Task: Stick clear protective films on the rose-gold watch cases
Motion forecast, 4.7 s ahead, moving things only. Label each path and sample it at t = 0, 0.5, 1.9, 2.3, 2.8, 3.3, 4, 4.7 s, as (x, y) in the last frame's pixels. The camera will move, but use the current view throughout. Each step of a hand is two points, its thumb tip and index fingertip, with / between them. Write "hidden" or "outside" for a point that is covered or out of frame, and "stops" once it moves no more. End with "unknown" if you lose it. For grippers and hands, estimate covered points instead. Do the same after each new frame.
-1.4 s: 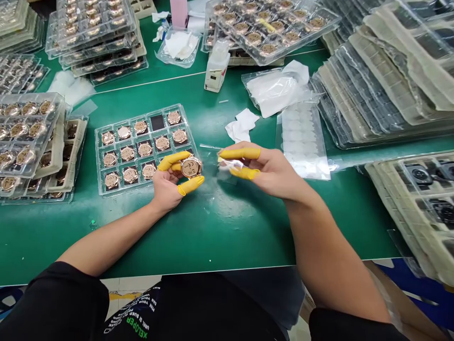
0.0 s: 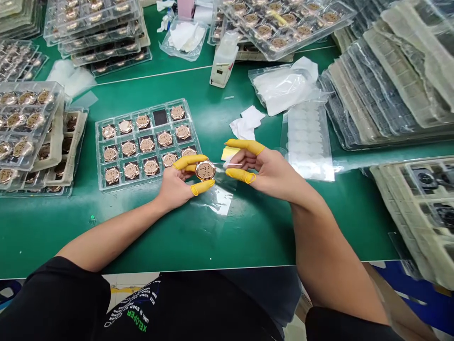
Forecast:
small yellow pad: (230, 153) (230, 153) (230, 153) (230, 153) (230, 153) (230, 153) (230, 153) (226, 172)
clear film backing sheet: (219, 194) (224, 195) (215, 202) stops
right hand: (224, 172)/(221, 149) (228, 169)/(221, 161) (209, 175)/(216, 173) (208, 176)/(213, 174) (209, 176)/(214, 174) (209, 176)/(213, 174) (238, 169)/(237, 167) (236, 169)/(223, 172)

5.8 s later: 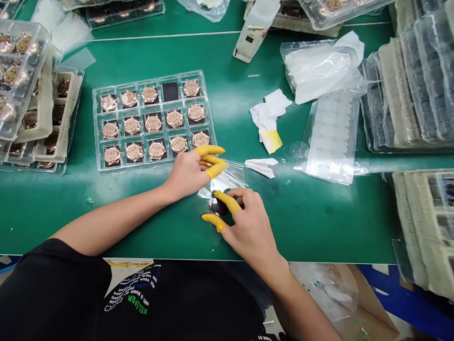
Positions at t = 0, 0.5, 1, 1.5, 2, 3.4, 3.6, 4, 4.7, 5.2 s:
rose-gold watch case: (219, 204) (234, 199) (234, 194) (184, 90) (169, 91) stops
rose-gold watch case: (150, 95) (150, 95) (150, 95) (150, 95) (150, 95) (225, 169) (223, 172) (223, 165) (212, 165) (215, 167)
folded white wiping cloth: (262, 167) (262, 167) (262, 167) (262, 167) (262, 167) hidden hidden (256, 166) (228, 166) (229, 168)
clear film backing sheet: (221, 189) (222, 200) (220, 201) (215, 199) (222, 191) (223, 207) (226, 207) (226, 202) (221, 207) (221, 207)
left hand: (223, 168)/(224, 154) (220, 167)/(223, 154) (220, 167)/(224, 155) (220, 171)/(226, 160) (223, 173)/(229, 163) (229, 187)/(228, 158) (228, 191)/(231, 164) (226, 180)/(226, 156) stops
right hand: (214, 212)/(218, 198) (244, 216)/(251, 204) (232, 200)/(236, 197) (191, 104)/(185, 94) (178, 79)/(177, 74) (221, 176)/(232, 150) (217, 178)/(226, 151) (260, 163)/(257, 162) (227, 165)/(223, 163) (228, 166)/(225, 165)

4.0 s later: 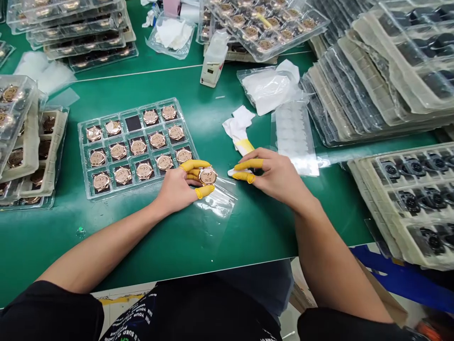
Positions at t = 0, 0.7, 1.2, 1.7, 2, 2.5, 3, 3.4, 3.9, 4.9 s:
rose-gold watch case: (207, 176) (197, 178) (200, 179) (203, 177) (208, 177) (215, 190) (214, 188) (208, 177) stops
folded white wiping cloth: (236, 173) (212, 177) (213, 180) (217, 178) (229, 157) stops
left hand: (212, 190)/(209, 168) (210, 191)/(210, 169) (212, 192)/(210, 170) (212, 191)/(209, 168) (213, 191)/(210, 168) (217, 198)/(223, 182) (218, 202)/(219, 181) (214, 193)/(212, 170) stops
right hand: (239, 170)/(237, 169) (210, 176)/(206, 174) (211, 177)/(208, 176) (210, 174)/(208, 173) (226, 168)/(222, 156) (225, 175)/(223, 176) (235, 157)/(235, 160) (216, 181)/(216, 178) (214, 180)/(215, 179) (228, 159)/(230, 167)

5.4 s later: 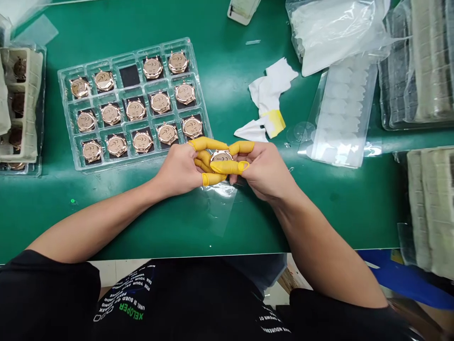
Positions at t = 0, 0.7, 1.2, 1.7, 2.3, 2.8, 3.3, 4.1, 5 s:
rose-gold watch case: (221, 159) (222, 162) (219, 163) (218, 164) (221, 162) (220, 163) (222, 104) (126, 77) (126, 77)
clear film backing sheet: (220, 197) (220, 199) (218, 201) (217, 200) (217, 202) (212, 203) (213, 204) (304, 230) hidden
left hand: (225, 183)/(226, 152) (226, 183)/(229, 152) (224, 182)/(228, 153) (229, 183)/(228, 154) (227, 182)/(228, 155) (222, 182)/(228, 155) (219, 177)/(238, 175) (227, 182)/(236, 178) (117, 83)/(85, 79)
right hand: (210, 174)/(222, 164) (226, 158)/(226, 164) (214, 159)/(223, 166) (210, 164)/(219, 164) (210, 175)/(219, 164) (209, 180)/(220, 160) (211, 104)/(219, 83) (365, 240)/(352, 246) (451, 146)/outside

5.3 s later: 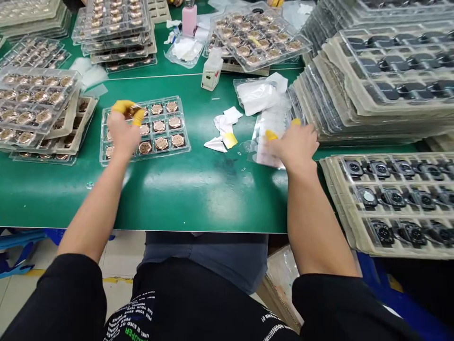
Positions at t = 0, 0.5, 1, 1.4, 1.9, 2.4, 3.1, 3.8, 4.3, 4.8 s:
rose-gold watch case: (131, 112) (184, 141) (189, 144) (186, 141) (198, 154) (172, 207) (181, 175) (188, 155) stops
folded white wiping cloth: (216, 144) (216, 144) (216, 144) (216, 144) (216, 144) (216, 144) (216, 144) (216, 144) (217, 48) (214, 51)
clear sheet of round films: hidden hidden hidden (222, 185) (213, 183) (233, 179) (186, 167) (193, 191) (190, 192) (190, 193)
left hand: (152, 114)/(140, 113) (194, 146)/(188, 134) (197, 156)/(192, 136) (195, 154)/(187, 134) (203, 170)/(200, 147) (178, 213)/(172, 195) (191, 185)/(182, 165) (194, 167)/(192, 149) stops

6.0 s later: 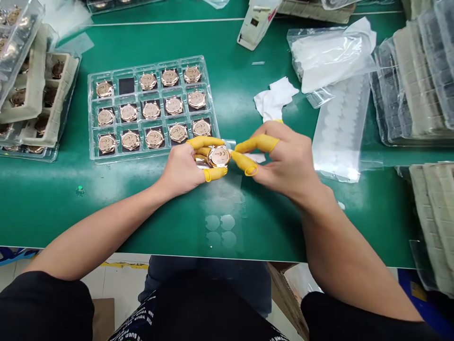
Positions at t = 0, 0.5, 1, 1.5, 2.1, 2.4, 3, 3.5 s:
rose-gold watch case: (219, 156) (218, 155) (217, 157) (224, 164) (217, 154) (214, 150) (219, 158) (219, 158)
folded white wiping cloth: (254, 157) (248, 161) (245, 162) (259, 138) stops
round clear protective film: hidden hidden hidden hidden (231, 154) (235, 160) (221, 157) (220, 157)
left hand: (225, 173)/(224, 145) (226, 174)/(225, 146) (225, 174)/(225, 146) (226, 180)/(229, 154) (225, 172)/(221, 142) (224, 170)/(218, 141) (224, 177)/(225, 147) (226, 176)/(225, 147)
right hand: (233, 150)/(232, 151) (222, 158)/(224, 157) (219, 157)/(225, 155) (250, 133)/(254, 127) (229, 158)/(236, 151) (242, 163)/(248, 163) (224, 157)/(227, 157) (222, 156)/(225, 159)

